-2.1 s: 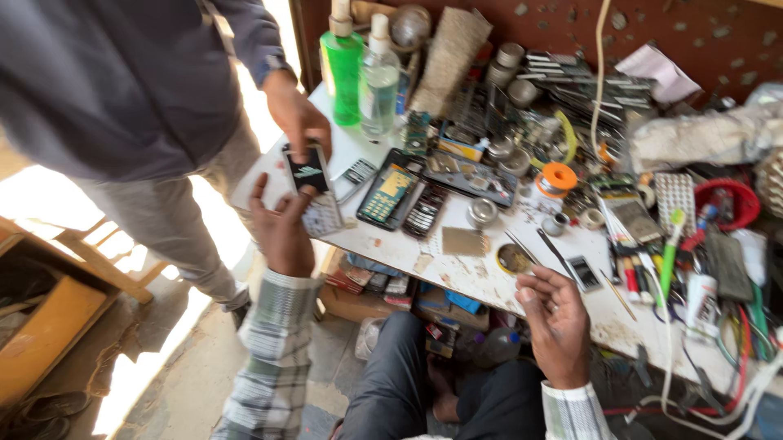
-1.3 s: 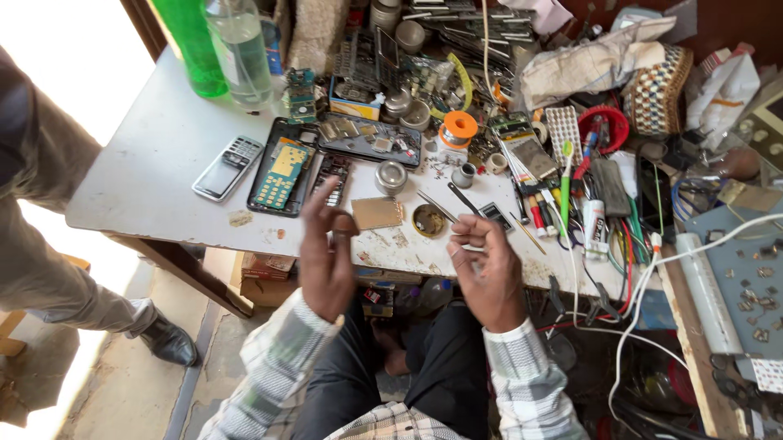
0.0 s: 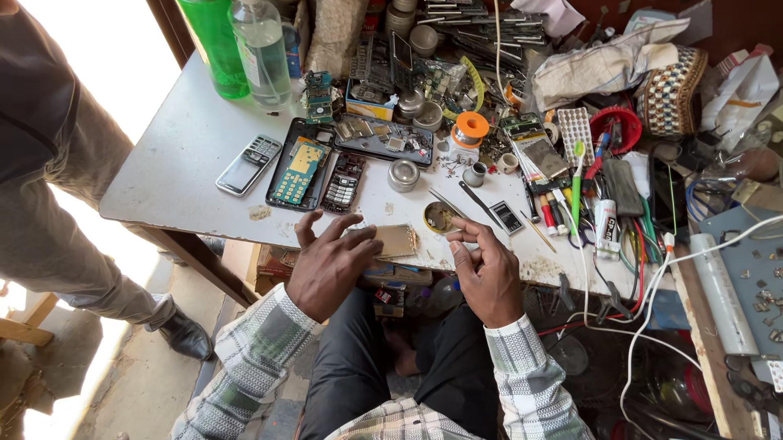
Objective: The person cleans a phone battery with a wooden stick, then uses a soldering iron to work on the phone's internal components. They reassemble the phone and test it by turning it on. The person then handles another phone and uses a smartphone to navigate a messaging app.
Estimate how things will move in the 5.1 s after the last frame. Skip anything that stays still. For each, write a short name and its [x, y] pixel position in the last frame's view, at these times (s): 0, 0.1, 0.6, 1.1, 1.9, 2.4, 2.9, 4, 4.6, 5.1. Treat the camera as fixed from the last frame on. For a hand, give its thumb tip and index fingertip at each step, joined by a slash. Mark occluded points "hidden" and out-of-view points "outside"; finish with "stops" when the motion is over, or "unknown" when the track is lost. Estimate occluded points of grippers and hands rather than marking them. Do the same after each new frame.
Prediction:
small LCD panel with orange ribbon: [391, 241] [390, 237] [373, 211] [193, 155] stops
metal tweezers: [455, 210] [454, 210] [453, 208] [452, 207] [469, 220] [478, 225] [524, 215] [531, 226] stops
small round flux tin: [440, 216] [440, 216] [440, 216] [440, 216] [443, 215] [444, 202] [453, 184] stops
left hand: [372, 260]/[379, 245] [369, 256]/[378, 243] [351, 216]/[355, 212] [188, 173]/[180, 164] [446, 233]/[437, 171] [445, 213]/[442, 153] [456, 193]/[453, 141] [418, 223]/[431, 200] [386, 220]/[398, 197] [390, 219]/[403, 193]
right hand: [455, 245]/[457, 221] [456, 244]/[458, 221] [462, 241]/[465, 219] [457, 239]/[463, 220] [499, 232]/[519, 205] [493, 230]/[511, 206] [536, 225]/[560, 206] [523, 146]/[518, 132] [484, 146]/[486, 125] [547, 125]/[546, 105]

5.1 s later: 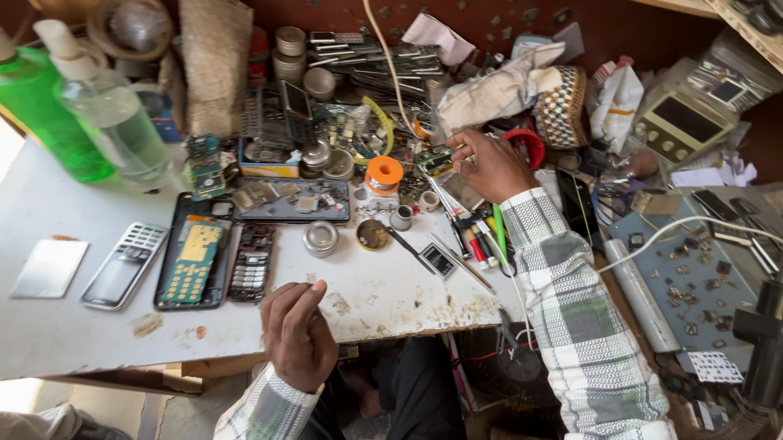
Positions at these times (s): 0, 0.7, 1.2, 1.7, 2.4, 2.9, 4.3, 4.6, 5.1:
backless smartphone with exposed battery: [448, 180] [448, 180] [448, 180] [448, 180] [448, 180] [448, 180] [453, 183] [439, 205] [364, 278]
flat tarnished metal plate: [460, 189] [460, 189] [460, 189] [456, 186] [457, 185] [465, 161] [335, 305] stops
white charging cable: [524, 306] [524, 306] [524, 306] [524, 306] [524, 306] [524, 306] [524, 306] [524, 306] [456, 407]
left hand: [308, 308]/[316, 282] [310, 300]/[321, 275] [313, 301]/[330, 279] [309, 309]/[321, 283] [311, 312]/[320, 286] [291, 320]/[259, 329] [316, 309]/[299, 299] [366, 298]/[321, 248] [364, 277]/[344, 234]
right hand: [458, 165]/[453, 144] [477, 164]/[470, 151] [486, 193]/[493, 167] [455, 212]/[471, 180] [456, 212]/[476, 163] [461, 185]/[481, 150] [448, 212]/[485, 161] [439, 243]/[488, 186] [381, 338]/[397, 278]

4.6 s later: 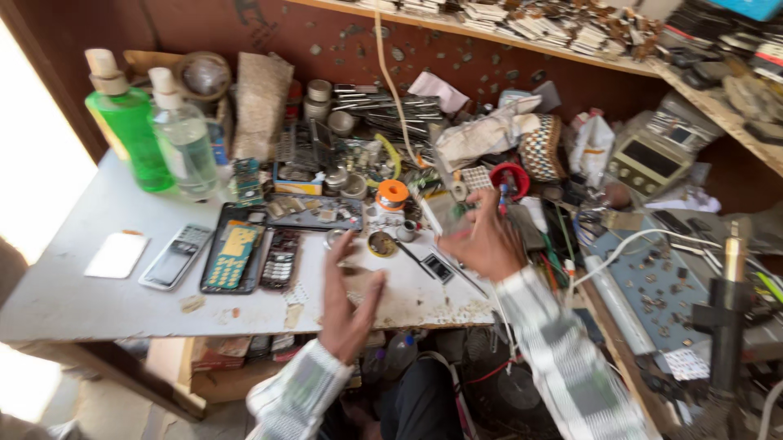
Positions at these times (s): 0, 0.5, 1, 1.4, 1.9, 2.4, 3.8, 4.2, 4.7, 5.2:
backless smartphone with exposed battery: [438, 213] [376, 266] [389, 274] [400, 282] [387, 297] [385, 312] [436, 331] [421, 328] [446, 342] [430, 305]
white charging cable: [508, 336] [452, 402] [459, 413] [459, 419] [446, 413] [450, 416] outside outside outside [452, 390]
thin green SIM tray: hidden hidden hidden hidden hidden hidden hidden [465, 279] [406, 281] [226, 227]
left hand: [378, 275]/[344, 234] [376, 261]/[361, 231] [382, 259]/[380, 234] [389, 258]/[395, 247] [379, 290]/[375, 265] [374, 305]/[377, 287] [432, 308]/[437, 303] [411, 297]/[423, 283] [445, 312]/[453, 300] [413, 276]/[414, 263]
right hand: [438, 242]/[477, 196] [390, 306]/[403, 260] [390, 240]/[394, 231] [410, 248]/[414, 238] [395, 301]/[398, 289] [387, 319]/[407, 305] [408, 271]/[435, 285] [482, 268]/[471, 290] [411, 273]/[419, 292] [273, 181]/[208, 205]

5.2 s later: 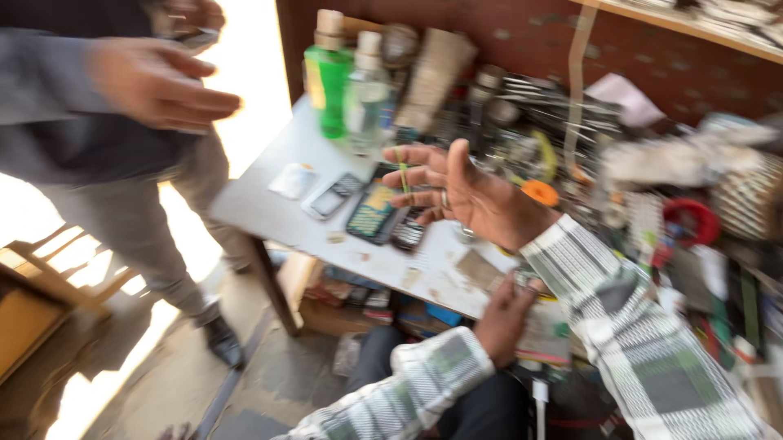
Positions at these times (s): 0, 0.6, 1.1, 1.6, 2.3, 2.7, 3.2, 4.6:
metal tweezers: [593, 298] [593, 298] [593, 298] [593, 298] [593, 298] hidden hidden [628, 326]
backless smartphone with exposed battery: [541, 320] [539, 310] [537, 302] [545, 300] [569, 300] [610, 306] [581, 309] [554, 306]
white charging cable: [541, 413] [533, 406] [551, 404] [573, 401] outside outside outside outside
left hand: [536, 284]/[539, 272] [540, 296]/[547, 283] [531, 277]/[538, 268] [532, 267]/[537, 259] [518, 261]/[552, 260] [572, 270]/[577, 246] [574, 280]/[573, 241] [548, 278]/[543, 240]
right hand: [465, 147]/[390, 157] [360, 163]/[312, 153] [374, 306]/[370, 252] [547, 376]/[624, 332] [572, 362]/[582, 320] [667, 365]/[616, 322] [607, 372]/[593, 332] [642, 312]/[633, 312]

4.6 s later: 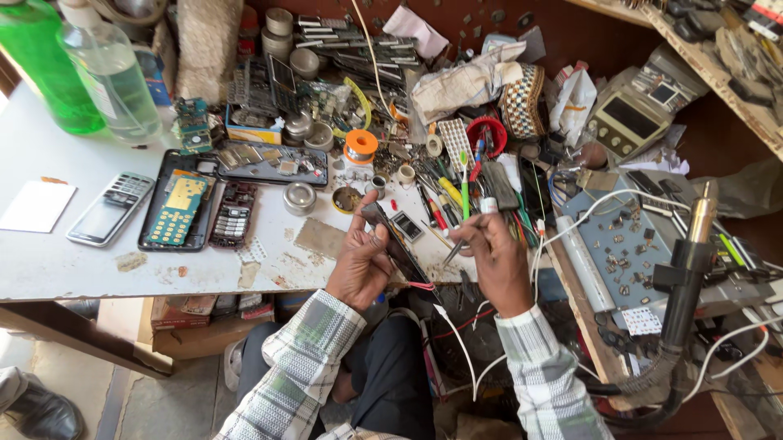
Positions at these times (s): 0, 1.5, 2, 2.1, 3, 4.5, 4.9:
metal tweezers: [460, 244] [460, 228] [490, 211] [498, 208] [469, 226] [432, 235] [432, 235]
backless smartphone with exposed battery: [399, 249] [401, 250] [404, 243] [404, 243] [401, 236] [489, 114] [458, 116]
white charging cable: [473, 385] [457, 331] [486, 379] [487, 381] [488, 374] [533, 266] [503, 284]
left hand: [385, 226]/[374, 189] [386, 230]/[373, 190] [387, 224]/[369, 200] [388, 220]/[366, 197] [386, 212]/[358, 196] [349, 206]/[345, 168] [367, 234]/[368, 211]
right hand: [465, 229]/[460, 231] [433, 237]/[453, 220] [468, 218]/[484, 207] [477, 212]/[492, 199] [450, 232]/[448, 225] [479, 157]/[540, 103] [446, 148]/[491, 115]

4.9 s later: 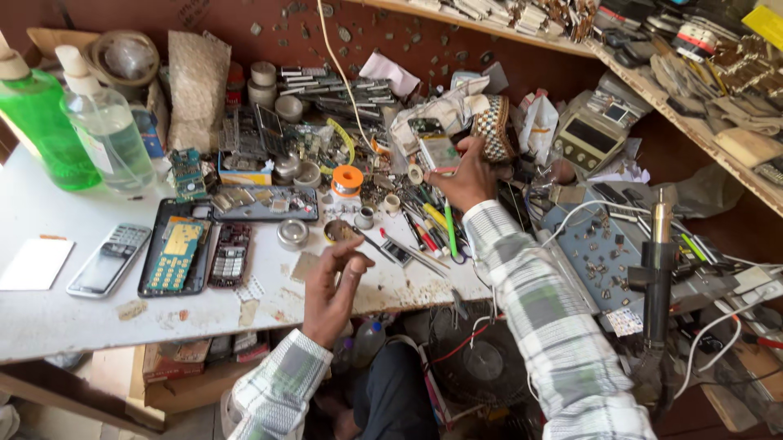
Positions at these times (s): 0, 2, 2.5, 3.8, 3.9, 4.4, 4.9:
backless smartphone with exposed battery: [434, 147] [433, 167] stops
flat tarnished metal plate: [306, 268] [306, 268] [324, 271] hidden hidden hidden hidden
white charging cable: [493, 299] [481, 274] stops
black smartphone with blue edge: hidden hidden [290, 328] [325, 246] stops
left hand: [360, 262]/[360, 240] [293, 432]/[368, 407] [233, 331]/[316, 308] [280, 242]/[341, 240] stops
right hand: [426, 176]/[464, 144] outside/[342, 416] [324, 293]/[330, 253] [369, 307]/[345, 265] [366, 314]/[340, 275] [369, 304]/[344, 245] [352, 327]/[326, 273]

